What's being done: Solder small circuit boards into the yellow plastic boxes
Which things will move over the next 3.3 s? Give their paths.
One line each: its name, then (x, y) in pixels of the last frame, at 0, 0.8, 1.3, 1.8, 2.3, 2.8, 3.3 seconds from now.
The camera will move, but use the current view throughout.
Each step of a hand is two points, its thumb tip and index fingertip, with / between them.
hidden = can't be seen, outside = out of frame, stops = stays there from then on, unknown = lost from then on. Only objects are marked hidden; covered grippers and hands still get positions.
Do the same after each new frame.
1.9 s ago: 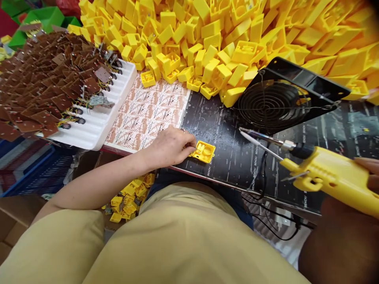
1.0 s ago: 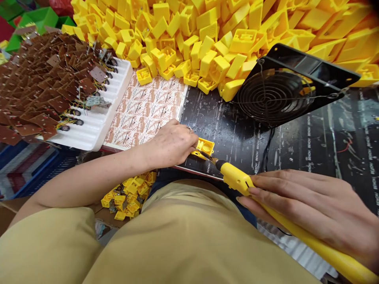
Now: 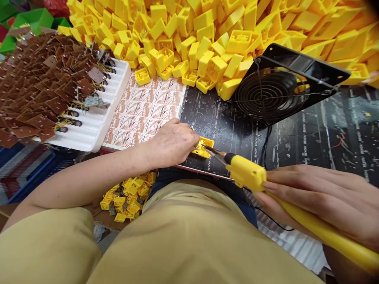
yellow soldering gun: (247, 174) (263, 167) (246, 165) (266, 162) (251, 164) (254, 162) (253, 176)
left hand: (190, 144)/(187, 148) (192, 136)/(192, 139) (193, 137)/(193, 139) (194, 135)/(193, 140) (194, 135)/(192, 140) (195, 135)/(192, 140) (197, 146)/(194, 144)
right hand: (253, 192)/(262, 193) (266, 185)/(276, 172) (255, 179)/(263, 185) (265, 179)/(273, 180) (260, 179)/(263, 181) (274, 178)/(273, 179) (260, 193)/(267, 185)

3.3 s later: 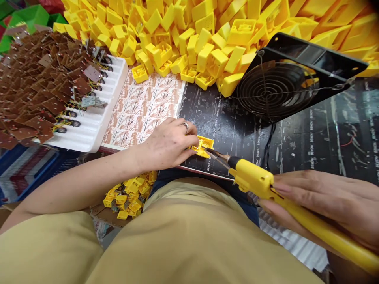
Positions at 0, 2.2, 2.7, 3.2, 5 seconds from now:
black square fan: (289, 79) (289, 79) (289, 79) (289, 79) (378, 126)
left hand: (196, 146)/(193, 144) (150, 127)/(154, 131) (186, 161)/(193, 145) (120, 190)/(133, 183) (313, 50)/(296, 54)

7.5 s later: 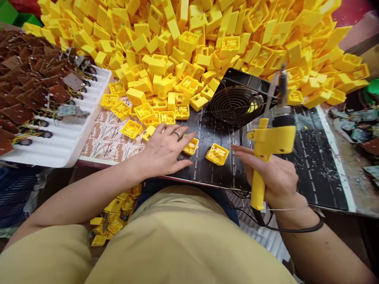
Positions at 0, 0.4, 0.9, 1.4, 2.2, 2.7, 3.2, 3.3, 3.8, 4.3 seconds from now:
yellow soldering gun: (272, 140) (228, 150) (223, 151) (202, 143) (212, 143) (218, 141) (225, 139) (219, 139) (223, 136) (177, 132)
yellow plastic box: (217, 154) (213, 163) (206, 168) (198, 166) (201, 168) (203, 167) (205, 166) (199, 166) (199, 163) (201, 163)
yellow plastic box: (190, 146) (190, 160) (190, 160) (188, 160) (193, 161) (198, 160) stops
yellow plastic box: hidden hidden (158, 156) (167, 158) stops
yellow plastic box: hidden hidden (150, 137) (153, 136) (151, 154) (161, 155) stops
small wired circuit board: hidden hidden hidden hidden hidden hidden outside (35, 52) (149, 103) (138, 112)
small brown circuit board: hidden hidden hidden hidden hidden hidden outside (35, 60) (161, 105) (161, 105)
left hand: (191, 160)/(193, 134) (186, 169)/(183, 140) (168, 162)/(160, 142) (153, 146)/(153, 132) (156, 167)/(158, 146) (69, 116)/(78, 112) outside/(3, 55) (21, 55)/(29, 51) (129, 83)/(134, 75) (119, 154)/(124, 158)
right hand: (242, 161)/(232, 154) (218, 172)/(213, 165) (207, 175)/(204, 167) (190, 170)/(187, 159) (196, 166)/(192, 151) unknown

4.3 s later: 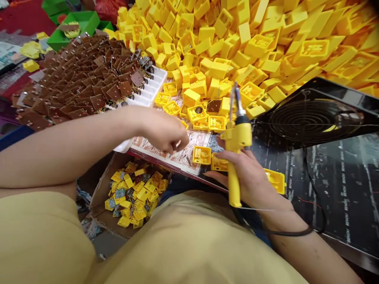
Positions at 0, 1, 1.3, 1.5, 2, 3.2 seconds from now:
yellow soldering gun: (237, 138) (267, 165) (280, 178) (271, 179) (250, 177) (271, 187)
yellow plastic box: (220, 162) (229, 163) stops
yellow plastic box: (202, 155) (202, 155) (202, 155) (202, 155) (206, 160) (208, 160)
small wired circuit board: (187, 110) (162, 124) stops
left hand: (168, 148)/(172, 153) (186, 152)/(186, 155) (198, 154)/(197, 157) (198, 153)/(196, 157) (197, 154)/(197, 156) (195, 156)/(195, 160)

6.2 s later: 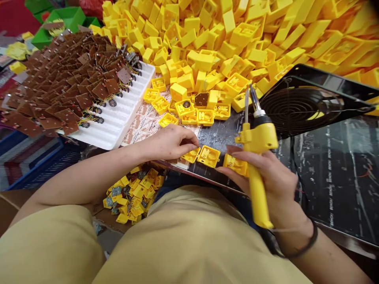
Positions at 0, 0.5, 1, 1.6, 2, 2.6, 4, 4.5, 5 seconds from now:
yellow soldering gun: (258, 138) (305, 171) (292, 177) (278, 184) (260, 186) hidden (280, 181) stops
yellow plastic box: (260, 171) (271, 169) stops
yellow plastic box: (191, 154) (193, 156) (195, 153) (194, 158) (196, 159) (195, 160) (200, 152) (198, 157) (202, 157)
left hand: (193, 147)/(197, 150) (198, 152)/(195, 150) (197, 150)/(196, 150) (198, 154)/(195, 157) (201, 153)/(198, 157) (203, 154)/(199, 158) (197, 159)/(197, 161) (209, 159)/(202, 155) (203, 147)/(202, 150)
right hand: (221, 167)/(230, 156) (308, 207)/(325, 165) unknown

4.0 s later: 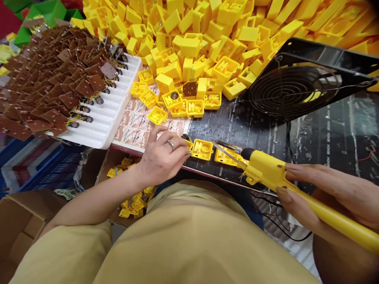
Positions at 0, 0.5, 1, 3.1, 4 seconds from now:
yellow soldering gun: (265, 170) (265, 170) (264, 171) hidden (250, 135)
yellow plastic box: (255, 158) (255, 158) (255, 158) (255, 158) (236, 155)
yellow plastic box: (226, 155) (226, 155) (226, 155) (226, 155) (217, 149)
left hand: (185, 153)/(185, 155) (196, 152)/(190, 148) (191, 140)/(191, 143) (201, 164)/(209, 147) (197, 73)/(191, 79)

